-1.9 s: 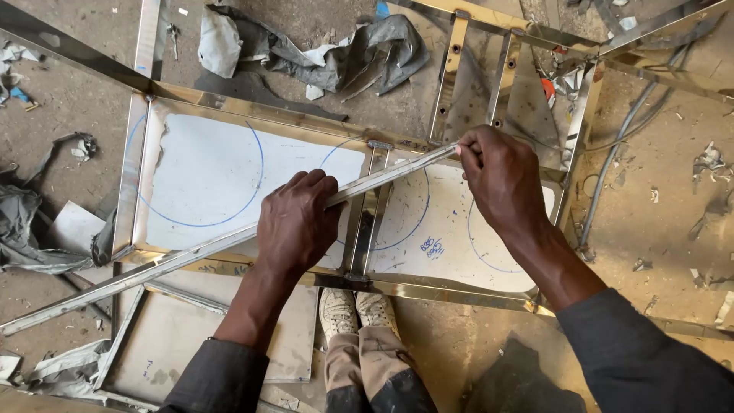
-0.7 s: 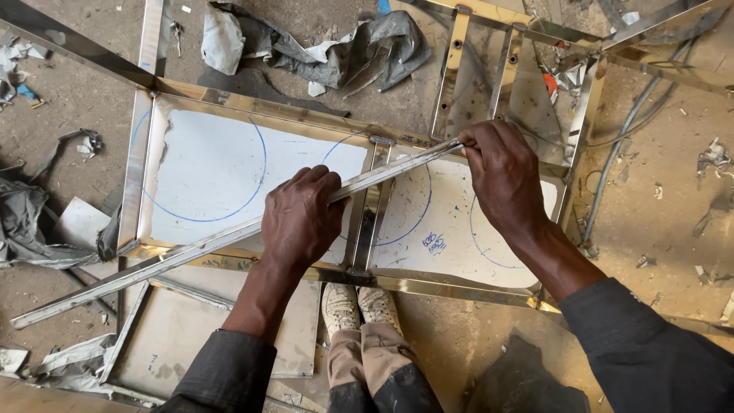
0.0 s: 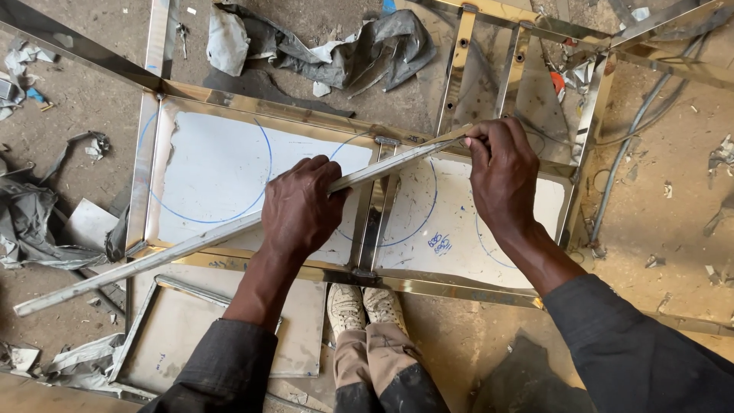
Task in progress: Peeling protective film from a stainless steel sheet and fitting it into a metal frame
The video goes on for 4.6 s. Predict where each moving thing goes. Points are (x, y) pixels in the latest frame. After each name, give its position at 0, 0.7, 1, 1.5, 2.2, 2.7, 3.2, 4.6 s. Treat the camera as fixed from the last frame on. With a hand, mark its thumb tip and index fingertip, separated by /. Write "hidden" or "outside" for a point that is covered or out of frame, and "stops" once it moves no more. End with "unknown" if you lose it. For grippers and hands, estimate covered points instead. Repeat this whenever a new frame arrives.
stainless steel sheet panel: (243, 226) (242, 217) (242, 217) (247, 218) (255, 222) (260, 224) (262, 227) (255, 215)
small black and white film strip: hidden (416, 150) (417, 150) (421, 155) (431, 155) (431, 162) (428, 166) (411, 195)
right hand: (475, 137)/(471, 134) (457, 135)/(440, 145) (449, 134)/(447, 139) (453, 139)/(452, 144) (452, 146)/(451, 143) (464, 149)/(464, 150) (468, 147)/(466, 150) (409, 207)/(407, 205)

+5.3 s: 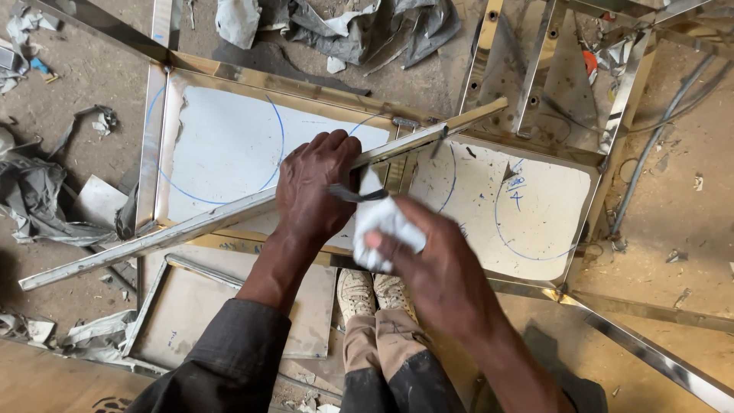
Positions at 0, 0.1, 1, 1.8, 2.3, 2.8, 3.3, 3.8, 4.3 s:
stainless steel sheet panel: (264, 202) (264, 204) (253, 217) (241, 236) (261, 211) (217, 242) (206, 254) (212, 248) (208, 248)
small black and white film strip: (382, 227) (356, 261) (422, 203) (415, 221) (54, 358) (270, 267) stops
left hand: (359, 158)/(349, 167) (366, 162)/(353, 169) (369, 161)/(352, 185) (323, 203)/(300, 211) (81, 387)/outside outside outside outside outside/(12, 330)
right hand: (370, 239)/(365, 218) (344, 284)/(346, 283) (442, 133)/(436, 132) (358, 195)/(369, 163) (357, 171)/(375, 144) (371, 162)/(400, 162) (363, 173)/(398, 172) (380, 168)/(402, 158) (371, 180)/(392, 153)

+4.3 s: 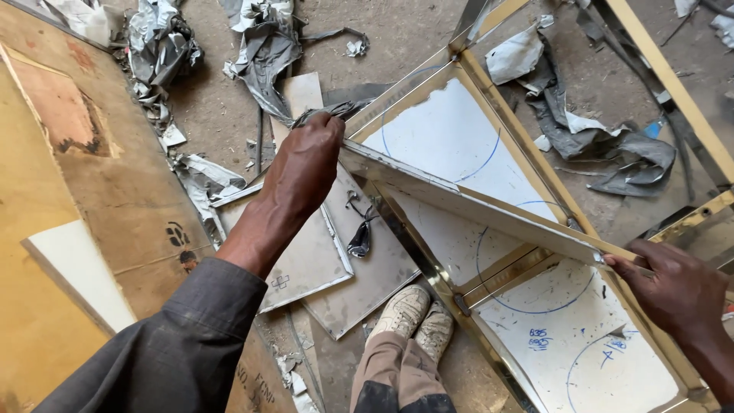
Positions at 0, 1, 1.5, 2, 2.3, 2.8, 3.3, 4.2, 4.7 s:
stainless steel sheet panel: (473, 206) (473, 202) (524, 243) (594, 267) (645, 271) outside outside outside outside
left hand: (319, 140)/(335, 150) (367, 182)/(381, 161) (438, 251)/(441, 269) (551, 298)/(536, 287) (579, 269)/(575, 276) (720, 259)/(704, 263) outside outside outside
right hand: (608, 259)/(627, 252) (617, 244)/(630, 235) (648, 251)/(632, 283) (633, 335)/(617, 340) (625, 371)/(623, 342) outside outside outside outside

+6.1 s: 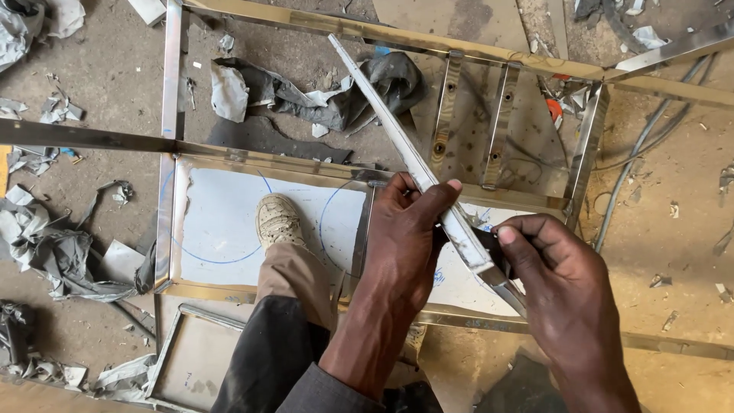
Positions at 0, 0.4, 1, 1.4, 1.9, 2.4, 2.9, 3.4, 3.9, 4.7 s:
stainless steel sheet panel: (419, 166) (394, 178) (388, 206) (372, 200) (361, 200) (368, 202) (381, 202) (378, 200) (395, 195) (420, 187)
large grey and black protective film: (484, 243) (459, 266) (426, 270) (422, 265) (428, 244) (428, 232) (438, 226) (440, 218) (454, 208) (477, 185)
left hand: (456, 183)/(431, 192) (423, 205)/(412, 208) (370, 227)/(365, 238) (361, 232)/(351, 227) (337, 221)/(335, 219) (329, 211)/(325, 208) (314, 203)/(307, 200) (312, 197)/(306, 200) (319, 191)/(303, 198) (336, 187)/(322, 193)
right hand: (504, 233)/(490, 233) (460, 264)/(456, 267) (487, 233)/(463, 233) (431, 245)/(441, 256) (399, 302)/(379, 274) (479, 275)/(474, 271) (557, 266)/(546, 238) (431, 294)/(429, 261) (372, 257)/(377, 248) (413, 244)/(413, 240)

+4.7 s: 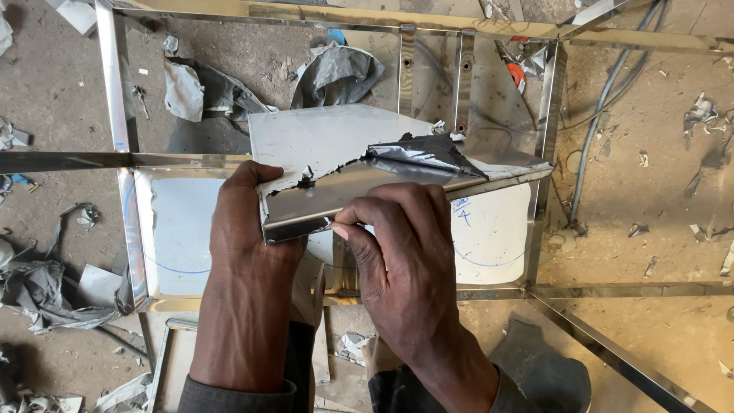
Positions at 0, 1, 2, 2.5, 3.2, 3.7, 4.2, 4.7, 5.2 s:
stainless steel sheet panel: (367, 166) (366, 168) (362, 165) (356, 166) (352, 167) (351, 167) (341, 175) (342, 181) (333, 182)
large grey and black protective film: (424, 156) (425, 160) (417, 153) (410, 155) (406, 158) (406, 162) (413, 200) (431, 195) (405, 200)
left hand: (279, 177)/(266, 185) (280, 175)/(266, 184) (273, 175)/(256, 185) (267, 175)/(251, 182) (262, 179)/(243, 188) (261, 178)/(245, 185) (280, 176)/(270, 173) (289, 180)/(277, 179) (288, 190)/(271, 189)
right hand: (340, 223)/(344, 219) (362, 239)/(368, 239) (464, 215)/(464, 179) (444, 194)/(438, 195) (572, 162)/(567, 145) (506, 182)/(504, 175) (453, 214)/(452, 201) (436, 168)/(438, 161) (422, 194)/(428, 190)

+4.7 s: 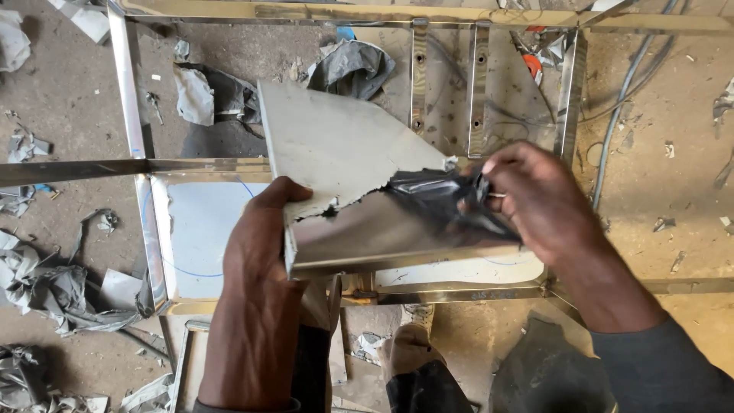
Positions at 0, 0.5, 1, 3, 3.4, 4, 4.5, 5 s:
stainless steel sheet panel: (361, 189) (352, 189) (301, 174) (283, 185) (199, 213) (152, 220) (99, 209) (165, 224)
large grey and black protective film: (453, 201) (425, 205) (385, 173) (395, 162) (299, 188) (345, 191) (252, 182) (340, 175)
left hand: (308, 190)/(295, 188) (307, 201)/(289, 197) (127, 200)/(226, 179) (275, 295)/(277, 270) (145, 272)/(131, 262) (67, 224)/(39, 228) outside (37, 283)/(25, 218)
right hand: (458, 173)/(460, 165) (443, 199)/(449, 195) (414, 138)/(416, 122) (641, 78)/(631, 39) (365, 85)/(369, 76) (444, 128)/(436, 112) (462, 239)/(465, 223) (390, 193)/(387, 178)

